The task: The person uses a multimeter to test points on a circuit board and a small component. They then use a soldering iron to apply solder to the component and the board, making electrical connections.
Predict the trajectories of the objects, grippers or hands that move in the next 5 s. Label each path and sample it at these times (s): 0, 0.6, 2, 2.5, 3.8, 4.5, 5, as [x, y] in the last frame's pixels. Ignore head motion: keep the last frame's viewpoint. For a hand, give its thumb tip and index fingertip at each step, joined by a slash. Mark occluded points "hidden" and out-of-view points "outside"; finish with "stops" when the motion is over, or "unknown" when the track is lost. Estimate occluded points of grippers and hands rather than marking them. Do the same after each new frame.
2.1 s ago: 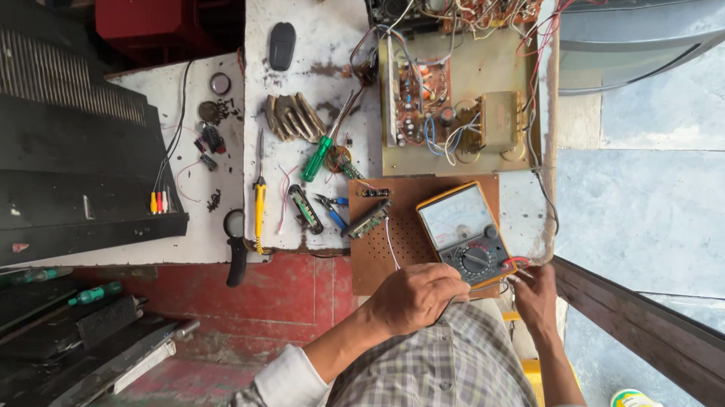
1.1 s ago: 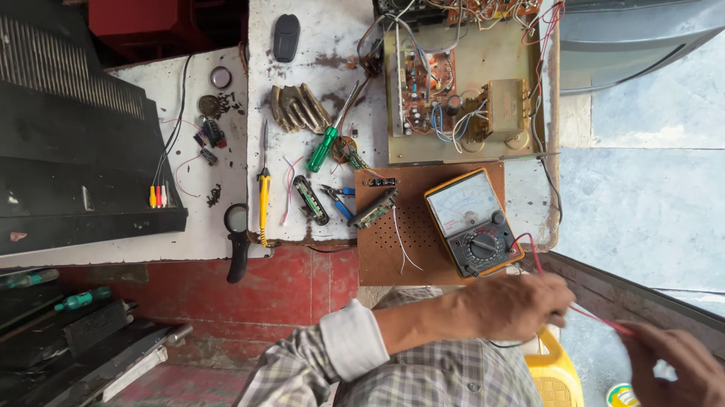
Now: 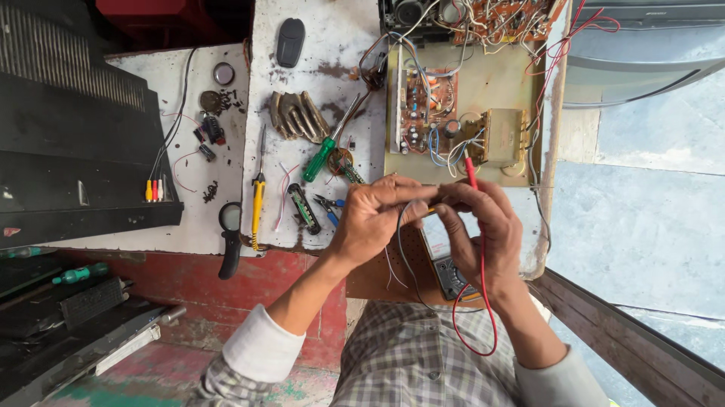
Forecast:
red multimeter probe with lead: [472, 179] [474, 183] [495, 175] [539, 190] [546, 205] [544, 203] [497, 193]
black multimeter test lead: [406, 210] [419, 216] [395, 173] [410, 171] [411, 161] stops
left hand: [424, 208]/[432, 194] [413, 211]/[431, 203] [411, 167]/[411, 163] [405, 108]/[412, 123] [425, 110]/[429, 117] stops
right hand: [449, 205]/[450, 191] [451, 208]/[453, 201] [504, 205]/[492, 175] [547, 203]/[554, 203] [554, 221]/[560, 222] [553, 222]/[560, 222] [504, 208]/[508, 200]

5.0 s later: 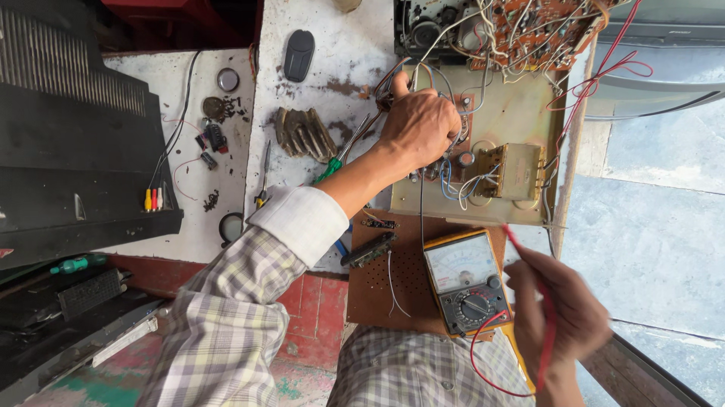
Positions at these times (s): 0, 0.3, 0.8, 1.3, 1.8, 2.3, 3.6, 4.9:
red multimeter probe with lead: [514, 241] [446, 192] [442, 172] [442, 183] [436, 182] [438, 184] [435, 182] [444, 171]
left hand: [437, 135]/[444, 144] [437, 132]/[444, 143] [433, 130]/[440, 145] [434, 122]/[439, 143] stops
right hand: [521, 259]/[525, 249] [442, 212]/[453, 197] [443, 183]/[444, 175] [426, 174]/[429, 168] [428, 172]/[430, 173] [425, 170]/[431, 174] [425, 175]/[428, 176] [451, 172]/[449, 164]

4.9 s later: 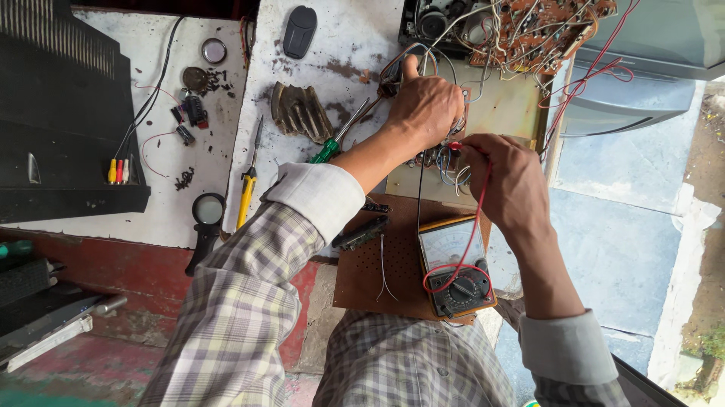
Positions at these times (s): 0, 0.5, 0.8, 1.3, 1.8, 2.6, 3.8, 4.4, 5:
left hand: [438, 103]/[440, 128] [455, 96]/[449, 121] [460, 95]/[448, 120] [458, 96]/[447, 119] [460, 88]/[443, 116] [462, 89]/[448, 115] [458, 93]/[452, 95] [460, 93]/[450, 100] [455, 92]/[445, 117]
right hand: [468, 148]/[465, 141] [452, 140]/[455, 139] [451, 135]/[461, 143] [449, 133]/[463, 144] [453, 135]/[456, 136] [450, 134]/[456, 139] [448, 134]/[454, 134] [453, 135]/[456, 139] [446, 136]/[457, 142]

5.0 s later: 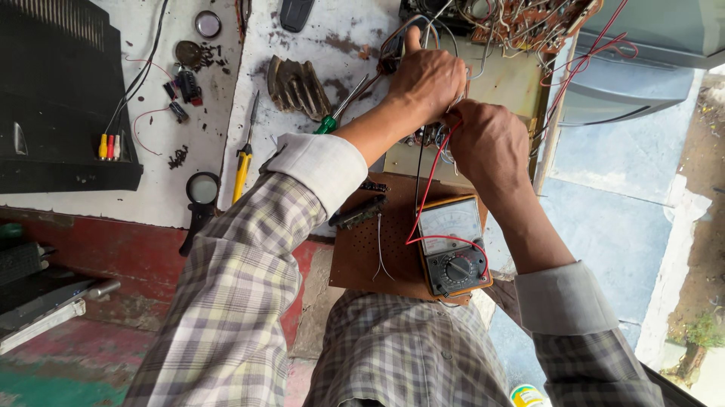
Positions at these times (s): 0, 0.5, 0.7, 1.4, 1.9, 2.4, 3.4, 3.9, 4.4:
red multimeter probe with lead: [457, 120] [470, 110] [539, 125] [599, 213] [592, 213] [582, 210] [570, 205] [570, 208] [596, 247]
left hand: [456, 72]/[446, 98] [449, 69]/[445, 101] [455, 65]/[447, 99] [440, 71]/[437, 101] [436, 78]/[441, 107] [442, 75]/[438, 106] [444, 76]/[439, 104] [434, 87]/[444, 107] [444, 92]/[444, 104]
right hand: [448, 115]/[458, 122] [479, 115]/[478, 116] [560, 134]/[558, 131] [620, 229]/[610, 228] [612, 227]/[603, 228] [602, 223]/[594, 224] [589, 221]/[584, 220] [589, 224]/[583, 222] [617, 266]/[609, 263]

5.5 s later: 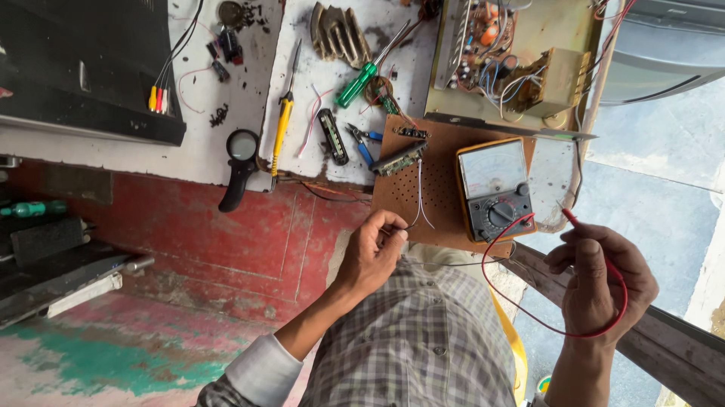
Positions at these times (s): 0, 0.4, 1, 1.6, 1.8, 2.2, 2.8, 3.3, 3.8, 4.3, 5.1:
red multimeter probe with lead: [573, 220] [553, 235] [570, 237] [513, 229] [506, 224] [534, 192] [526, 181] [523, 177] [523, 168] [523, 167] [637, 190]
black multimeter test lead: [399, 236] [448, 269] [499, 276] [494, 255] [499, 248] [509, 226] [506, 204] [505, 198] [502, 190] [504, 191] [580, 211]
left hand: [404, 233]/[404, 230] [431, 267]/[437, 256] [484, 287]/[481, 277] [503, 262]/[493, 252] [500, 246]/[493, 239] [505, 230]/[504, 223] [502, 208]/[499, 200] [501, 200]/[500, 193] [500, 193]/[499, 186] [497, 193]/[498, 184] [419, 177]/[422, 163]
right hand: [595, 239]/[579, 232] [570, 262]/[547, 240] [566, 260]/[551, 241] [504, 268]/[505, 241] [495, 262]/[500, 236] [517, 227]/[520, 208] [515, 208]/[514, 199] [513, 204]/[515, 196] [511, 197]/[514, 184] [513, 193]/[514, 185] [614, 204]/[608, 203]

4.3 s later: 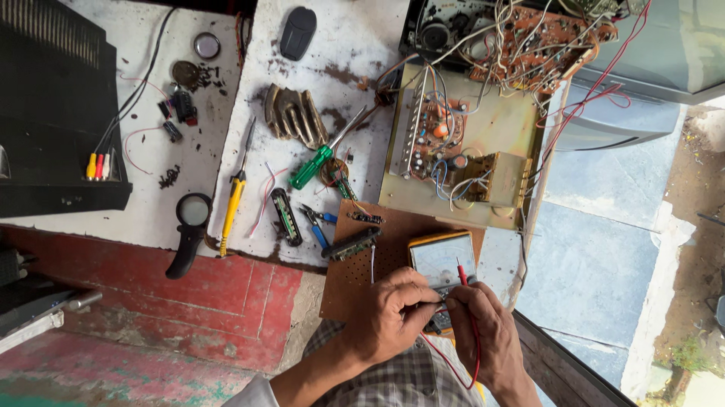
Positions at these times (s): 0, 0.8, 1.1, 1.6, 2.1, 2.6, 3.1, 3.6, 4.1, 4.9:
red multimeter probe with lead: [462, 276] [568, 296] [553, 310] hidden hidden hidden hidden hidden hidden hidden
black multimeter test lead: [442, 303] [518, 308] [506, 322] hidden hidden hidden hidden hidden hidden hidden
small circuit module with white wires: [352, 243] [352, 243] [358, 246] [360, 247] [358, 250] [375, 259] [425, 282] [405, 300] [361, 267] [363, 264]
left hand: [435, 307]/[435, 298] [360, 283]/[363, 270] [341, 278]/[329, 255] [351, 270]/[342, 252] [347, 271]/[339, 255] [352, 280]/[363, 271] [406, 278]/[424, 284] [397, 312]/[402, 291] [351, 278]/[347, 261] [358, 154]/[354, 142]
right hand: [451, 301]/[453, 295] [548, 308]/[544, 304] [541, 319]/[539, 316] [492, 337]/[484, 315] [375, 311]/[380, 303] [448, 296]/[445, 283] [497, 310]/[483, 278] [455, 315]/[447, 292] [448, 295]/[441, 283] [492, 298]/[486, 287]

